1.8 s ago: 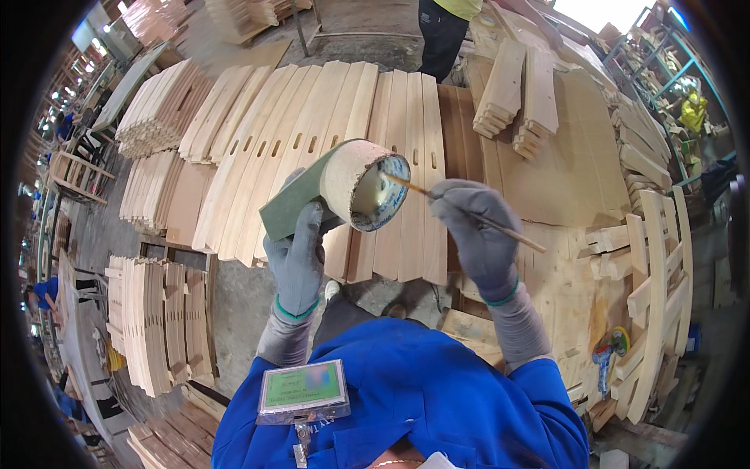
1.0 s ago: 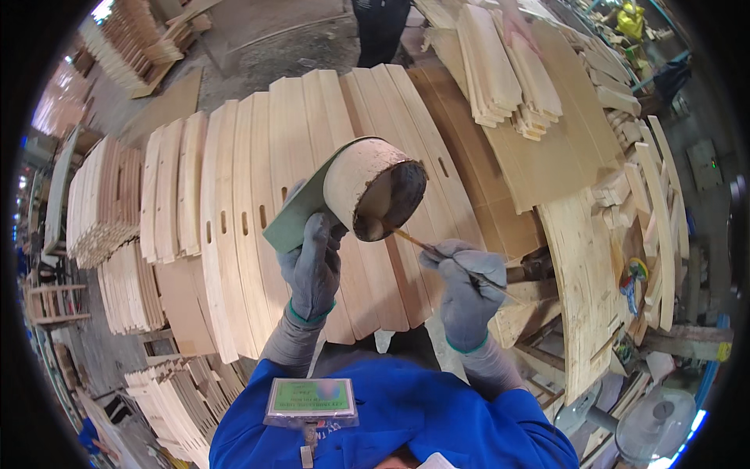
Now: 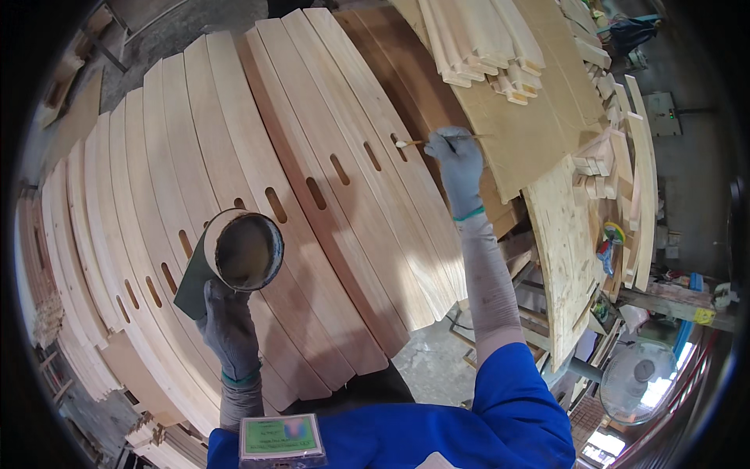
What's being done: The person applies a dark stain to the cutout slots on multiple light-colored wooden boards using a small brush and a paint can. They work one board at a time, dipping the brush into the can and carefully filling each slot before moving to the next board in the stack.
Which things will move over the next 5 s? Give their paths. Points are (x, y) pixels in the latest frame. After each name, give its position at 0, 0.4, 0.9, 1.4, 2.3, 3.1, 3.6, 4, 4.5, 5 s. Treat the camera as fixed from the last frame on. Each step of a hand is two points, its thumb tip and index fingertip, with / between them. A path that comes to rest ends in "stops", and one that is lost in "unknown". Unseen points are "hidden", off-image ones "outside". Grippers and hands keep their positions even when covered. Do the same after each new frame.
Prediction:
small paint can with green handle: (241, 249) (235, 247) (231, 245) (286, 224) (370, 215) (265, 225) (220, 254) (216, 255) (221, 256) (294, 245)
thin wooden paintbrush: (443, 140) (436, 132) (437, 141) (451, 168) (451, 333) (432, 187) (410, 140) (402, 145) (406, 147) (456, 183)
left hand: (223, 292)/(213, 270) (207, 290)/(202, 269) (204, 291)/(199, 271) (251, 268)/(247, 245) (320, 267)/(318, 251) (232, 275)/(229, 257) (197, 304)/(190, 285) (193, 305)/(185, 285) (198, 304)/(194, 287) (258, 295)/(254, 276)
right hand: (433, 134)/(438, 132) (421, 130)/(428, 133) (417, 132)/(427, 138) (440, 164)/(441, 164) (444, 336)/(455, 339) (437, 194)/(445, 188) (394, 138)/(401, 137) (387, 138)/(398, 143) (388, 141)/(399, 145) (443, 184)/(444, 178)

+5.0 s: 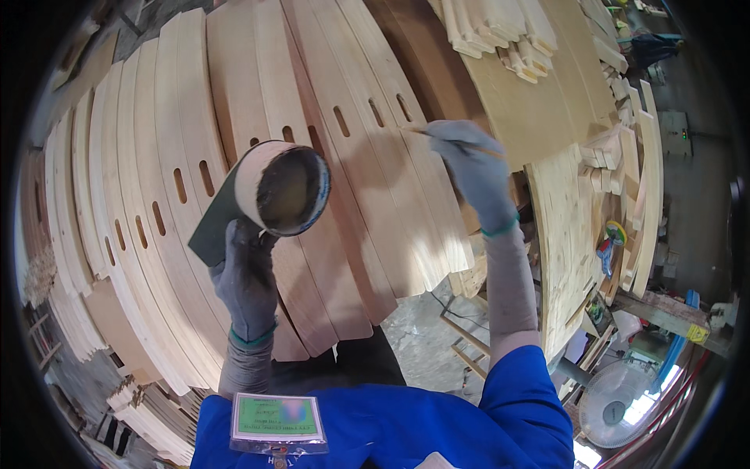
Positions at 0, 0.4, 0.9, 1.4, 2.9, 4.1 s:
small paint can with green handle: (281, 188) (408, 196) (407, 190) (386, 194) (248, 222) (326, 178)
thin wooden paintbrush: (455, 142) (511, 270) (466, 325) (456, 289) (363, 106) (456, 184)
left hand: (238, 236)/(236, 217) (347, 235)/(341, 211) (360, 239)/(348, 212) (318, 235)/(312, 201) (223, 263)/(212, 249) (301, 237)/(287, 221)
right hand: (441, 142)/(442, 136) (489, 263)/(507, 258) (461, 334)/(479, 339) (449, 291)/(469, 295) (353, 102)/(365, 106) (441, 180)/(453, 175)

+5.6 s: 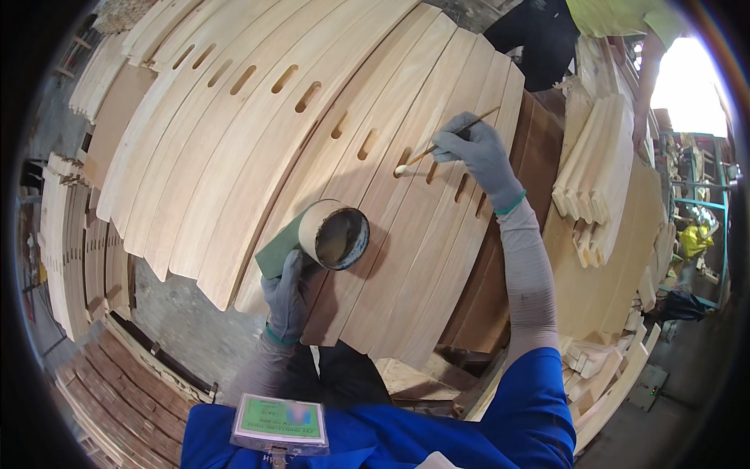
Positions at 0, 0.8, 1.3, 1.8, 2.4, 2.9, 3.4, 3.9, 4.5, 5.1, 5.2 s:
small paint can with green handle: (333, 234) (334, 237) (326, 192) (345, 179) (363, 177) (345, 232) (344, 231) (345, 228) (328, 216) (348, 178) (348, 174)
thin wooden paintbrush: (448, 140) (432, 157) (467, 152) (436, 248) (430, 270) (437, 113) (391, 121) (391, 129) (425, 99) (450, 222) (434, 241)
left hand: (292, 257)/(293, 245) (293, 257)/(297, 249) (286, 224)/(288, 204) (297, 219)/(292, 198) (303, 218)/(306, 198) (304, 251)/(304, 237) (307, 254)/(307, 240) (308, 253)/(309, 239) (294, 245)/(289, 229) (294, 217)/(292, 193) (294, 216)/(292, 191)
right hand: (443, 134)/(444, 136) (421, 158)/(429, 160) (464, 153)/(465, 147) (417, 246)/(431, 245) (428, 275)/(447, 280) (438, 105)/(437, 108) (381, 126)/(388, 123) (381, 135)/(390, 134) (415, 106)/(417, 105) (433, 226)/(445, 224) (414, 244)/(429, 238)

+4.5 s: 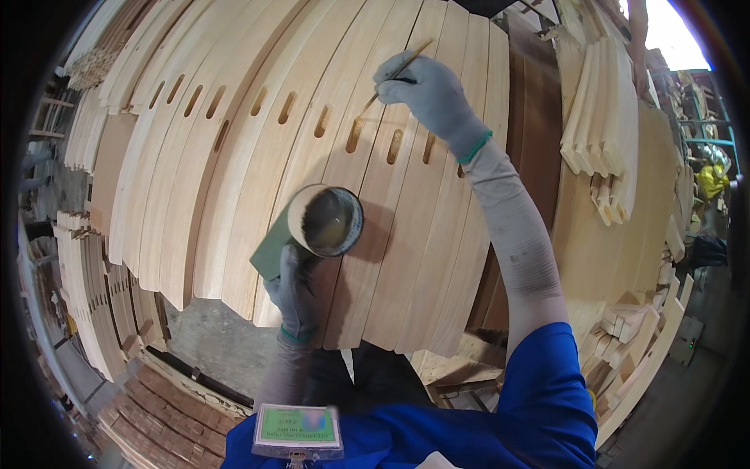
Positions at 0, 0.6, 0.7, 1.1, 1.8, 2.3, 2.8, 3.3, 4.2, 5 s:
small paint can with green handle: (323, 219) (329, 178) (327, 173) (308, 170) (250, 190) (251, 188) (246, 188) (242, 176) (270, 155) (229, 188)
thin wooden paintbrush: (393, 76) (441, 203) (427, 227) (403, 236) (349, 88) (332, 97) (325, 99) (352, 78) (346, 259) (321, 93)
left hand: (295, 255)/(288, 240) (281, 229)/(275, 206) (281, 228)/(274, 204) (256, 227)/(252, 204) (229, 234)/(227, 226) (230, 235)/(228, 227) (224, 236)/(221, 226) (220, 218)/(224, 209) (233, 220)/(230, 200) (214, 235)/(210, 224)
right hand: (383, 86)/(387, 84) (423, 211)/(436, 206) (406, 235)/(421, 226) (406, 249)/(426, 250) (358, 71)/(360, 70) (320, 101)/(332, 99) (312, 107)/(324, 106) (346, 85)/(347, 83) (355, 273)/(348, 274) (337, 80)/(342, 77)

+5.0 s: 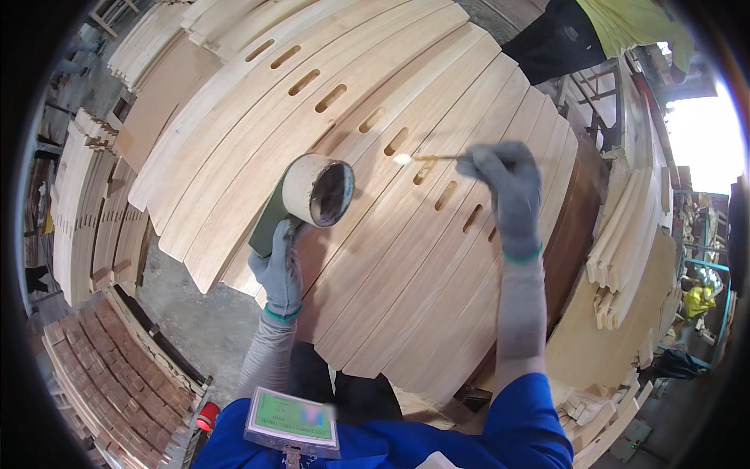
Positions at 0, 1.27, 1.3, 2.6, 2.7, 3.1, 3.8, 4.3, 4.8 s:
small paint can with green handle: (316, 190) (313, 194) (309, 194) (423, 212) (433, 219) (437, 208) (397, 174) (291, 152) (291, 154)
thin wooden paintbrush: (461, 158) (434, 110) (430, 114) (502, 288) (517, 285) (468, 344) (455, 313) (436, 93) (389, 105)
left hand: (282, 229)/(280, 216) (282, 234)/(281, 229) (280, 233)/(279, 229) (370, 244)/(372, 223) (378, 247)/(381, 225) (380, 241)/(382, 223) (337, 214)/(340, 198) (249, 189)/(249, 176) (251, 190)/(257, 181)
right hand: (481, 156)/(483, 154) (421, 118)/(435, 121) (418, 120)/(433, 122) (500, 283)/(509, 284) (508, 286)/(518, 288) (463, 357)/(471, 355) (457, 324)/(478, 335) (434, 85)/(437, 87) (382, 104)/(388, 107)

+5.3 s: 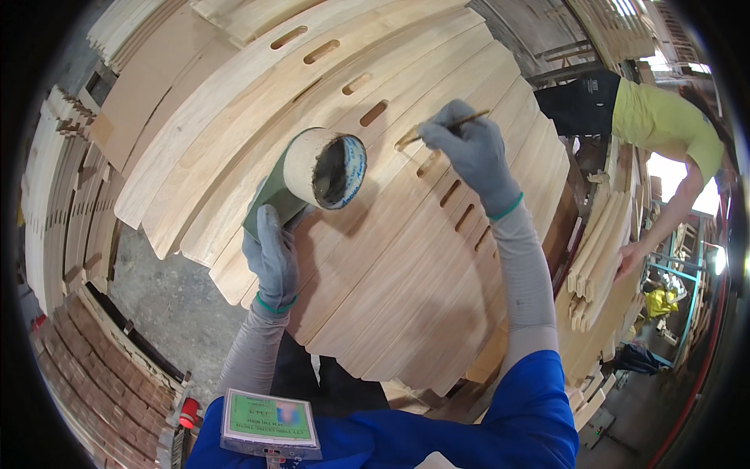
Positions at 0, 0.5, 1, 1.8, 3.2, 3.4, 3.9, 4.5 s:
small paint can with green handle: (322, 169) (322, 160) (388, 199) (411, 169) (435, 171) (415, 166) (410, 175) (280, 156)
thin wooden paintbrush: (443, 128) (445, 124) (494, 250) (503, 214) (510, 232) (465, 262) (487, 252) (472, 120)
left hand: (264, 211)/(268, 187) (292, 228)/(281, 196) (341, 242)/(335, 203) (345, 212)/(348, 171) (378, 211)/(369, 168) (368, 214)/(355, 171) (356, 218)/(346, 175) (263, 206)/(255, 179)
right hand: (431, 128)/(438, 130) (440, 134)/(440, 129) (485, 251)/(496, 254) (505, 213)/(517, 210) (503, 234)/(515, 233) (473, 283)/(474, 284) (489, 262)/(509, 261) (490, 120)/(487, 116)

